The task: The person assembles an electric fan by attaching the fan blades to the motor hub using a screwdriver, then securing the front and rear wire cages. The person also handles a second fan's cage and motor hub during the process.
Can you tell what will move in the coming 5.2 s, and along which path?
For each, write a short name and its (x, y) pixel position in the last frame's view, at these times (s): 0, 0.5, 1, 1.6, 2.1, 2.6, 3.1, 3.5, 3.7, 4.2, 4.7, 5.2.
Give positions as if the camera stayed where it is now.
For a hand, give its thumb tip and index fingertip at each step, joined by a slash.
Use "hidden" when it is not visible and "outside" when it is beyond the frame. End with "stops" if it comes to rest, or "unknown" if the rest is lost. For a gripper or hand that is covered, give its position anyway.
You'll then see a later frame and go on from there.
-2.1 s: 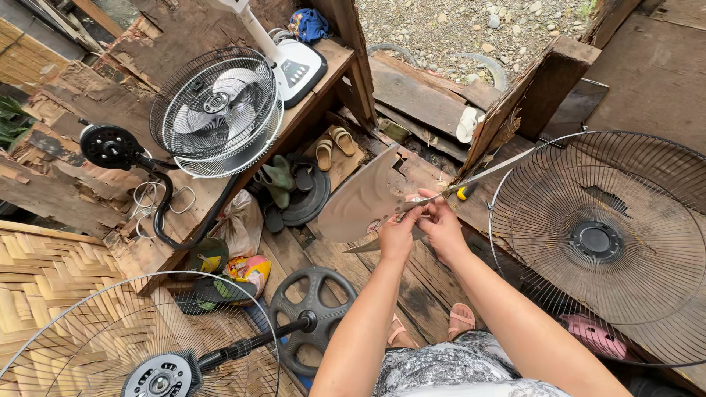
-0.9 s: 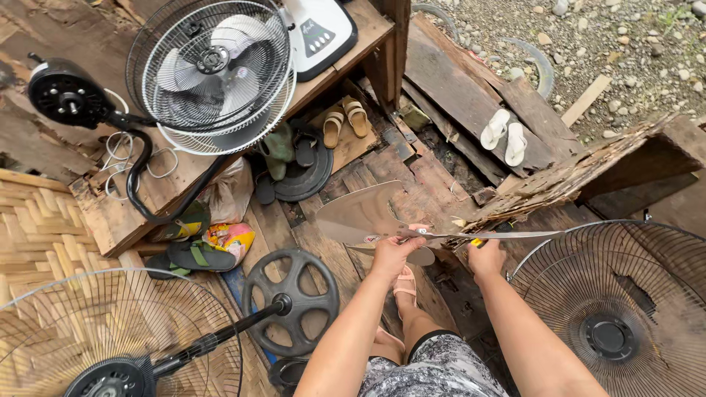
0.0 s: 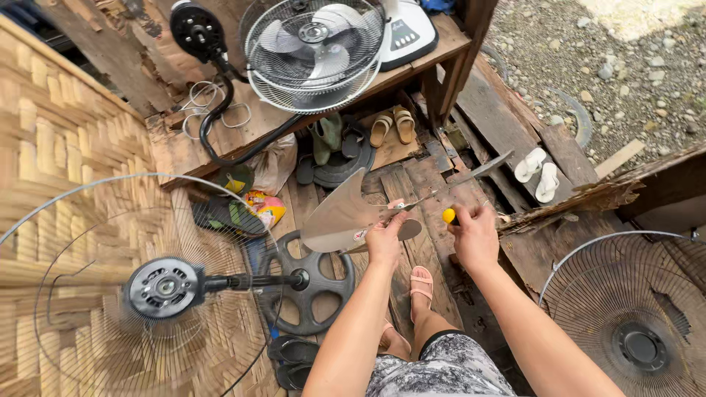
grey three-blade fan propeller: (395, 210) (264, 260) (220, 291) (219, 287) (226, 283) (228, 281) (238, 306) (247, 296) (245, 296) (242, 295) (242, 290) (237, 290)
yellow and black screwdriver: (451, 217) (253, 259) (211, 285) (206, 283) (153, 265) (131, 255) (134, 242) (182, 265) (190, 267) (183, 263) (190, 264) (191, 262)
left hand: (403, 216)/(400, 204) (273, 255)/(268, 250) (232, 285)/(241, 289) (235, 280)/(242, 284) (231, 277)/(232, 276) (236, 276)/(244, 282) (243, 304)/(246, 306) (252, 296)/(251, 296) (253, 293)/(250, 294) (249, 292)/(247, 292) (249, 289)/(246, 290) (243, 290)/(241, 290)
right hand: (451, 226)/(455, 207) (274, 259)/(262, 235) (238, 290)/(223, 272) (234, 284)/(210, 279) (178, 268)/(168, 246) (161, 261)/(140, 231) (155, 249)/(151, 232) (203, 278)/(197, 268) (206, 278)/(202, 269) (207, 265)/(202, 265) (210, 270)/(201, 274) (211, 272)/(203, 269)

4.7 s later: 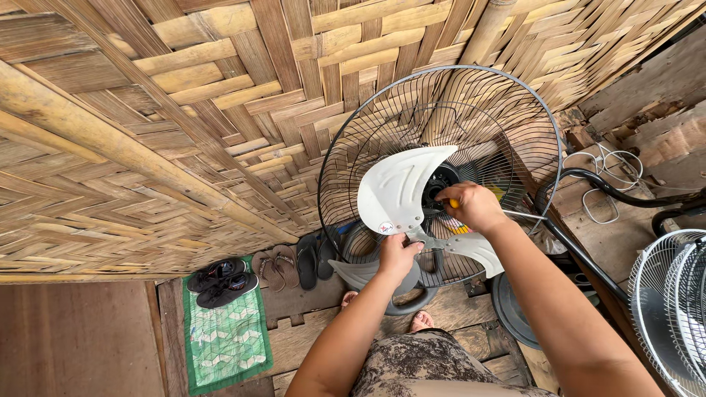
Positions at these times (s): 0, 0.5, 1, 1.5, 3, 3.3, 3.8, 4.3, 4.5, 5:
grey three-blade fan propeller: (419, 237) (421, 234) (423, 234) (423, 225) (430, 216) (431, 215) (433, 213) stops
yellow and black screwdriver: (469, 205) (470, 205) (467, 205) (503, 180) (458, 230) (458, 229) (460, 227) stops
left hand: (422, 246)/(419, 241) (423, 242)/(419, 236) (422, 242)/(420, 235) (427, 236)/(426, 227) (436, 222)/(429, 210) (438, 222)/(431, 210) (437, 220)/(436, 209) (430, 215)/(433, 225) stops
right hand: (446, 208)/(441, 199) (444, 210)/(447, 200) (441, 210)/(445, 203) (475, 185)/(491, 172) (442, 225)/(450, 225) (442, 224)/(450, 225) (442, 221)/(450, 223) (441, 222)/(449, 223) (442, 223)/(450, 225) (441, 219)/(449, 219)

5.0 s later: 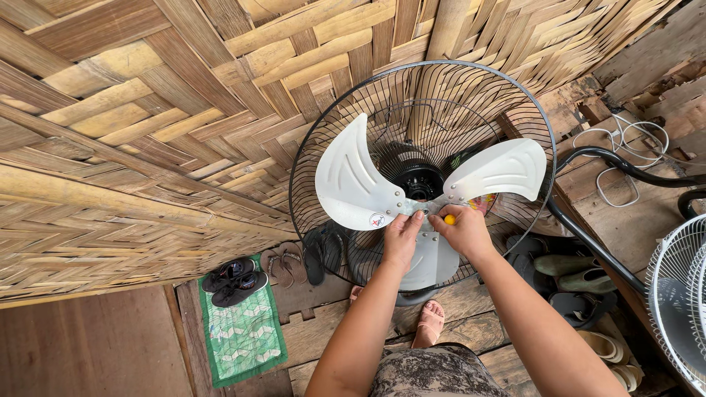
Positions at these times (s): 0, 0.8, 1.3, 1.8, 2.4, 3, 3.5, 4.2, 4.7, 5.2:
grey three-blade fan propeller: (421, 207) (425, 207) (423, 211) (423, 214) (424, 215) (425, 213) (426, 214) (426, 217) (419, 238) (413, 252)
yellow and black screwdriver: (450, 221) (516, 161) (494, 111) (486, 106) (476, 103) (439, 101) (442, 103) (448, 109) (457, 148) (475, 208)
black pedestal fan with rear cage: (417, 180) (417, 180) (417, 180) (417, 180) (417, 180) (417, 180) (417, 180) (417, 180) (415, 196) (416, 203)
left hand: (420, 212)/(424, 218) (425, 213)/(429, 205) (427, 216)/(428, 214) (426, 219)/(425, 211) (426, 220)/(425, 211) (427, 219)/(429, 216) (427, 219)/(430, 219) (428, 223)/(430, 219) (424, 245)/(425, 234) (426, 259)/(427, 249)
right hand: (430, 218)/(440, 217) (513, 155)/(538, 114) (499, 95)/(529, 54) (486, 91)/(513, 42) (467, 90)/(501, 34) (423, 96)/(438, 39) (433, 90)/(443, 41) (438, 94)/(444, 47) (440, 145)/(465, 96) (461, 209)/(496, 172)

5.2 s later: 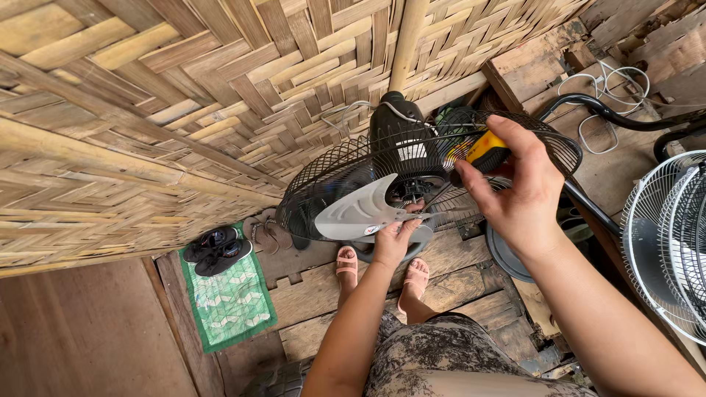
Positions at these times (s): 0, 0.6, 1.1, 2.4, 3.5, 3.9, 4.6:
grey three-blade fan propeller: (406, 216) (405, 214) (401, 216) (402, 210) (410, 206) (409, 202) (406, 199)
yellow and black screwdriver: (474, 161) (464, 160) (456, 151) (462, 135) (447, 137) (441, 124) (442, 117)
left hand: (419, 222)/(420, 212) (414, 219)/(413, 206) (412, 219)/(416, 215) (413, 216)/(412, 202) (415, 212)/(415, 200) (414, 208)/(414, 194) (415, 205)/(410, 191)
right hand: (458, 164)/(499, 118) (453, 170)/(475, 112) (458, 157)/(475, 104) (449, 133)/(492, 90) (437, 150)/(454, 92) (429, 129)/(457, 76) (420, 130)/(442, 70)

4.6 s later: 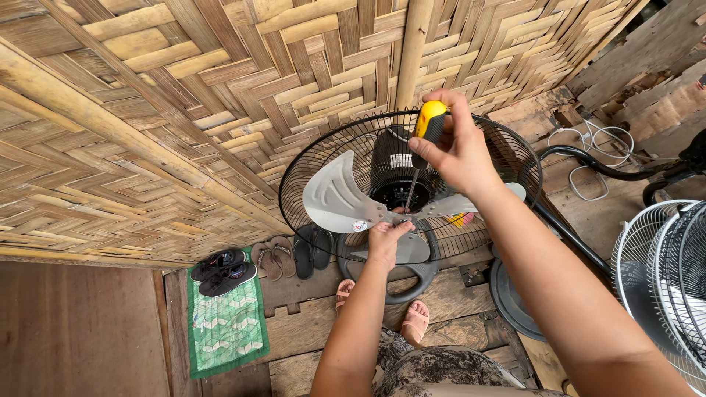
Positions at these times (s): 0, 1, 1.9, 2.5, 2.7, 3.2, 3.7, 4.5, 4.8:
yellow and black screwdriver: (427, 135) (436, 147) (446, 137) (447, 144) (447, 137) (447, 133) (451, 146) (444, 137) (449, 140)
right hand: (410, 144)/(427, 99) (417, 155)/(459, 80) (421, 124)/(459, 105) (435, 142)/(439, 124) (428, 122)/(437, 116) (425, 129)/(443, 99) (435, 140)/(433, 139) (437, 111)/(434, 123) (443, 111)/(440, 121)

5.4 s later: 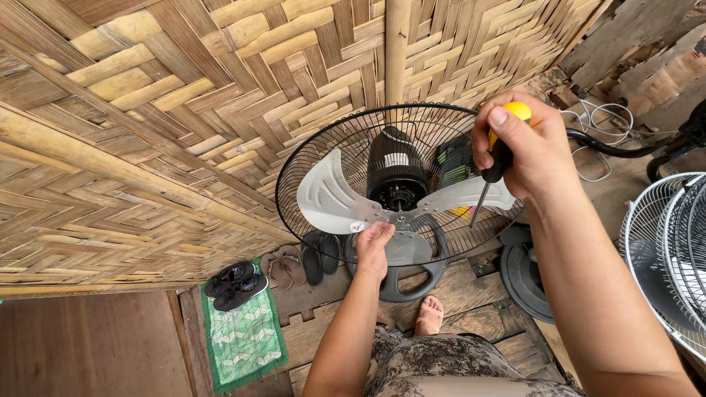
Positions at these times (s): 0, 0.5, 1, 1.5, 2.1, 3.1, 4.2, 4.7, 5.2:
yellow and black screwdriver: (500, 151) (483, 170) (502, 186) (575, 270) outside outside outside outside outside
left hand: (394, 224)/(391, 222) (389, 222)/(385, 220) (373, 235)/(373, 241) (480, 279)/(485, 274) outside outside outside (513, 394)/(540, 369) (476, 367)/(500, 341)
right hand: (497, 107)/(486, 118) (475, 137)/(468, 146) (494, 150)/(488, 157) (561, 244)/(563, 248) outside outside outside outside outside

